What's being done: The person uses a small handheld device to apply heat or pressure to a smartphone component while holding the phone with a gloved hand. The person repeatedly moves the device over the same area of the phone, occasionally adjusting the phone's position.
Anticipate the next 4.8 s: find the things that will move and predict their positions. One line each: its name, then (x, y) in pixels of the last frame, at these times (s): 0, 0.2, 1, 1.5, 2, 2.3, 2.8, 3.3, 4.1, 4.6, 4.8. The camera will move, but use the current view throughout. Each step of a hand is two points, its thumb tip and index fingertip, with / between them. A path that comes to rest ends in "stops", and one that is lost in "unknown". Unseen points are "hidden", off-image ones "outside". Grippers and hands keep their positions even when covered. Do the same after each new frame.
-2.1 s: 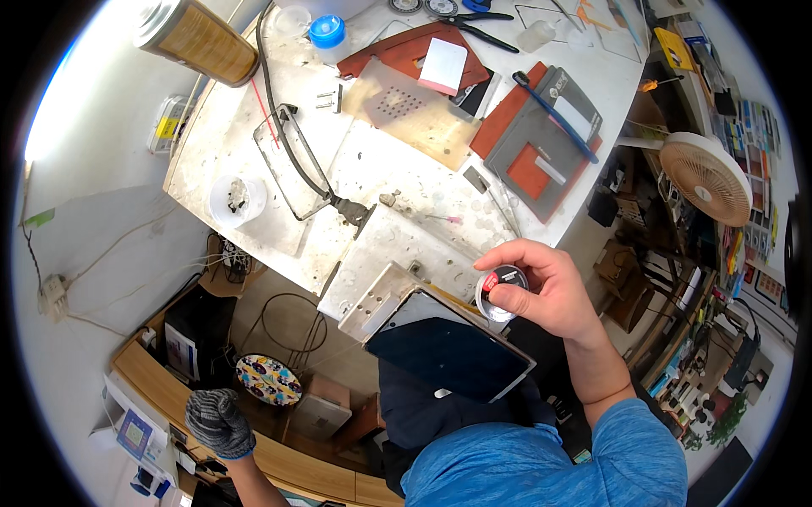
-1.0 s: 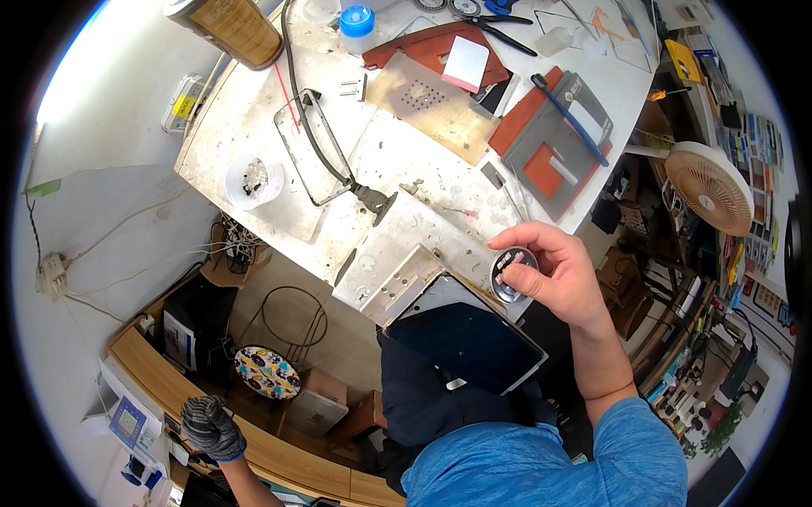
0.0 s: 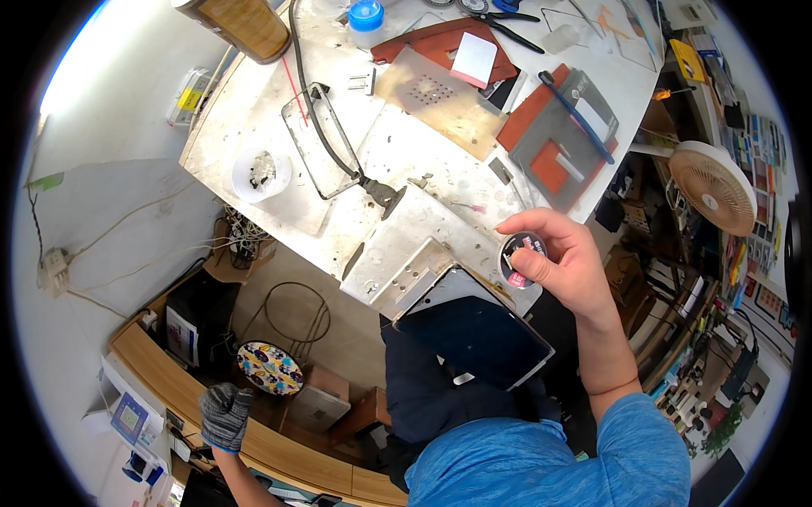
small wire spool with black and red label: (523, 260) (519, 258) (526, 258) (524, 252) (516, 251) (510, 252) (504, 251) (500, 251) (495, 247) (500, 248) (502, 250)
left hand: (241, 390)/(238, 399) (227, 377)/(215, 374) (319, 367)/(302, 370) (310, 380)/(295, 381) (295, 384)/(281, 385) (284, 385)/(274, 391) (274, 386)/(267, 393) (264, 391)/(258, 396) stops
right hand: (513, 260)/(502, 230) (513, 256)/(503, 226) (524, 257)/(513, 229) (524, 253)/(512, 223) (515, 253)/(504, 223) (509, 255)/(497, 225) (504, 253)/(493, 222) (498, 252)/(488, 218) (500, 243)/(489, 213) (504, 244)/(491, 213) (507, 249)/(494, 218)

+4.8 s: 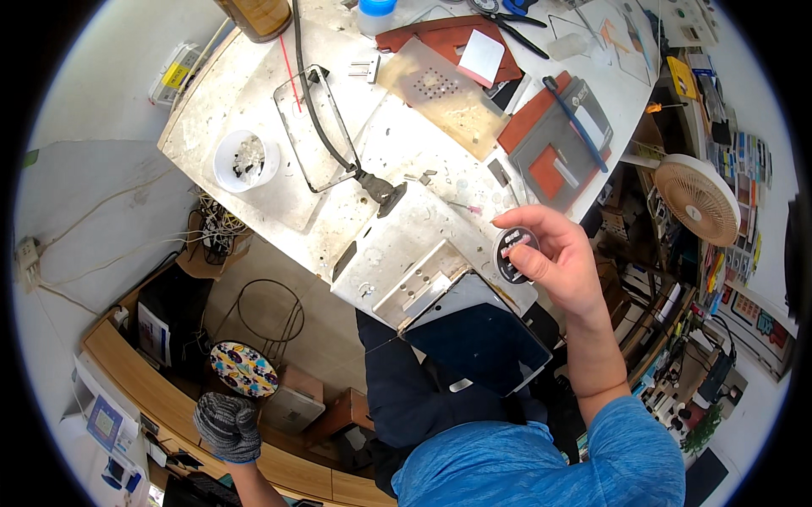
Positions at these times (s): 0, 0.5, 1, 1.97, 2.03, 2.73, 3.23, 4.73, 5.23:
small wire spool with black and red label: (515, 255) (524, 263) (513, 268) (490, 273) stops
long metal tweezers: (519, 189) (519, 189) (519, 189) (519, 189) (519, 189) (530, 211) (509, 279) (436, 232) (434, 231)
left hand: (243, 405)/(237, 405) (313, 398)/(306, 395) (323, 390)/(319, 390) (337, 384)/(337, 386) (337, 384)/(337, 385) (336, 374)/(336, 375) (339, 380)/(339, 382) unknown
right hand: (514, 253)/(500, 221) (515, 258)/(502, 236) (495, 269)/(495, 243) (522, 235)/(516, 218) (527, 230)/(523, 212) (537, 222)/(528, 205) (526, 296)/(468, 254) (445, 302)/(423, 279) (444, 308)/(424, 277)

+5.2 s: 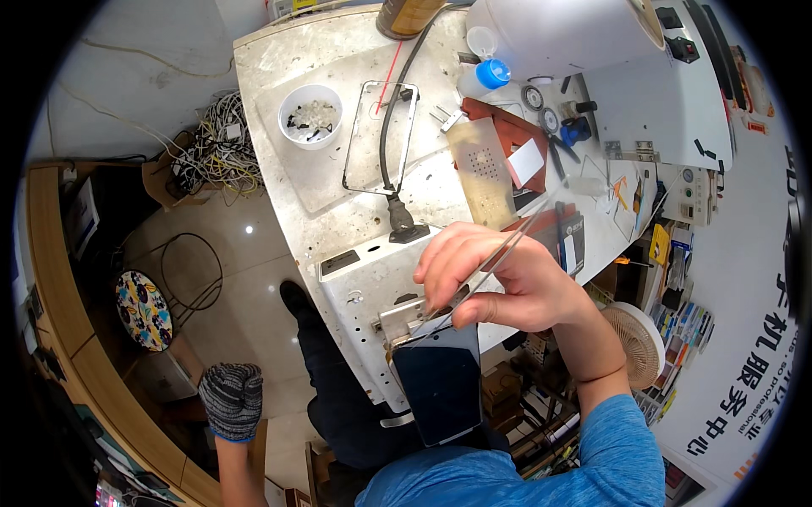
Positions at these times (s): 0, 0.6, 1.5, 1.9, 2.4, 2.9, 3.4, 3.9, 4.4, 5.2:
small wire spool with black and red label: (475, 328) (475, 328) (515, 314) (541, 288) (549, 301) (559, 268) (547, 272) (542, 272) (543, 271) (535, 272)
long metal tweezers: (485, 270) (524, 270) (500, 279) stops
left hand: (258, 376)/(254, 375) (253, 377)/(250, 378) (224, 388)/(223, 389) (214, 407)/(212, 404) (210, 399)/(206, 396) (213, 402)/(209, 403) (226, 420)/(218, 416) (236, 430)/(223, 418) (205, 418)/(191, 406) (186, 404)/(179, 403)
right hand: (459, 335)/(445, 304) (521, 240)/(518, 220) (519, 304)/(504, 289) (542, 284)/(533, 260) (529, 307)/(520, 278) (537, 279)/(529, 241) (532, 278)/(526, 242) (531, 279)/(525, 241) (536, 280)/(530, 239) (527, 282)/(521, 243)

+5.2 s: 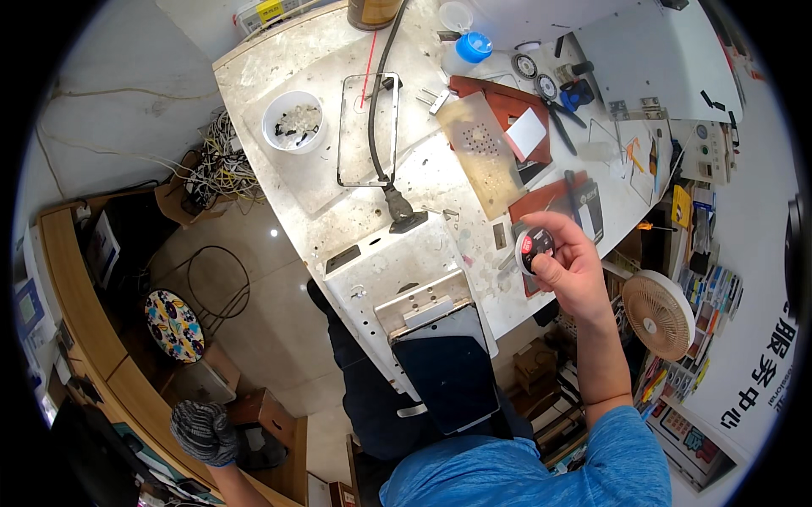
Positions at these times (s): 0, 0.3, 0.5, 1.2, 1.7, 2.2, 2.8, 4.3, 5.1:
small wire spool with black and red label: (534, 250) (532, 243) (529, 229) (503, 187) (486, 168) (501, 176) (518, 226) (460, 308) hidden
small silver metal blade: hidden hidden hidden hidden hidden hidden hidden (569, 258) (550, 246)
left hand: (216, 409)/(210, 409) (213, 410)/(202, 404) (210, 411)/(199, 404) (226, 413)/(217, 407) (238, 413)/(234, 411) (255, 421)/(246, 418) (245, 408)/(239, 407) (294, 383)/(299, 383) (305, 386)/(310, 385)
right hand: (536, 260)/(527, 219) (533, 253)/(524, 211) (531, 239)/(519, 197) (508, 196)/(491, 149) (491, 177)/(473, 132) (504, 180)/(491, 134) (518, 232)/(511, 192) (475, 299)/(477, 282) (560, 251)/(553, 242)

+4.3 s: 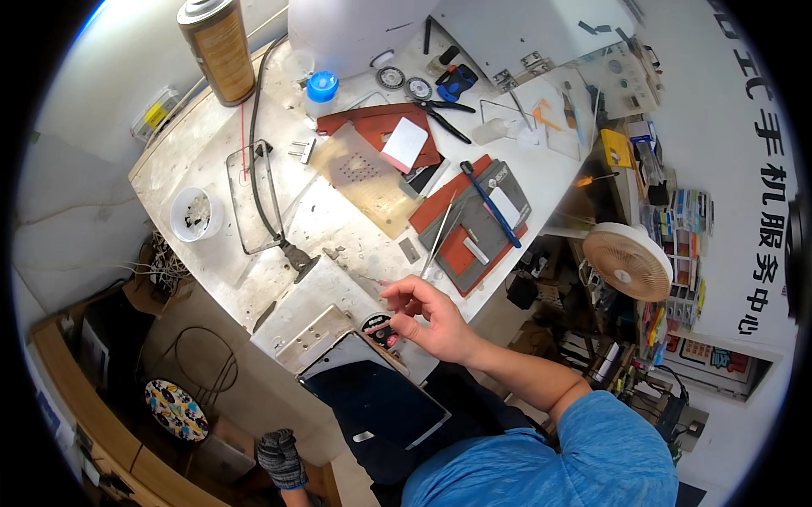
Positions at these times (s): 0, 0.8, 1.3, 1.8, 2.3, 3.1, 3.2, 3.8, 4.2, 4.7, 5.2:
small silver metal blade: (476, 250) (405, 258) hidden hidden hidden hidden hidden hidden hidden hidden (272, 390)
left hand: (282, 434)/(288, 433) (291, 434)/(297, 433) (296, 437)/(300, 435) (300, 435)/(303, 434) (300, 435)/(303, 434) (345, 452)/(351, 454) (354, 454)/(359, 456) (349, 454)/(356, 457) (351, 454)/(357, 454) (367, 458)/(368, 458) (405, 454)/(398, 450)
right hand: (390, 320)/(390, 303) (430, 256)/(416, 251) (289, 357)/(274, 370) (302, 370)/(283, 381) (304, 367)/(287, 376) (305, 376)/(287, 375) (306, 377)/(287, 376) (302, 374)/(283, 378) (305, 370)/(284, 376) (306, 371)/(286, 376) (287, 345)/(266, 364)

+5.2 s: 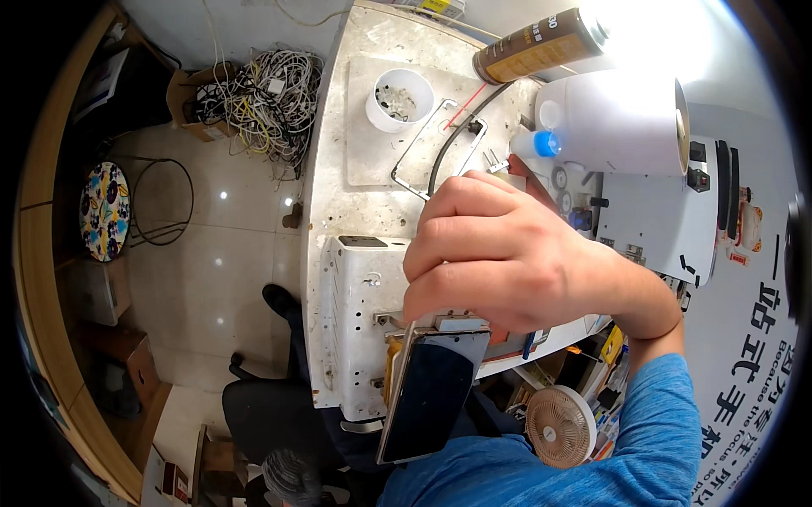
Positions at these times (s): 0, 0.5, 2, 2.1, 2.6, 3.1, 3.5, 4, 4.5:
small wire spool with black and red label: hidden hidden (453, 323) (452, 324) (510, 309) (567, 219) (562, 192) (557, 177) (558, 195)
small silver metal blade: (410, 331) (471, 228) (510, 266) stops
left hand: (311, 456)/(301, 447) (324, 465)/(317, 458) (245, 349)/(214, 308) (286, 350)/(265, 315) (311, 395)/(307, 396) (320, 393)/(317, 398) (320, 395)/(317, 403) (320, 396)/(316, 403) (340, 414)/(332, 418)
right hand: (452, 301)/(428, 301) (490, 229)/(485, 224) (445, 339)/(453, 315) (445, 340)/(453, 316) (525, 306)/(513, 294) (590, 223)/(565, 204) (587, 196)/(559, 179) (581, 179)/(555, 163) (576, 196)/(559, 175)

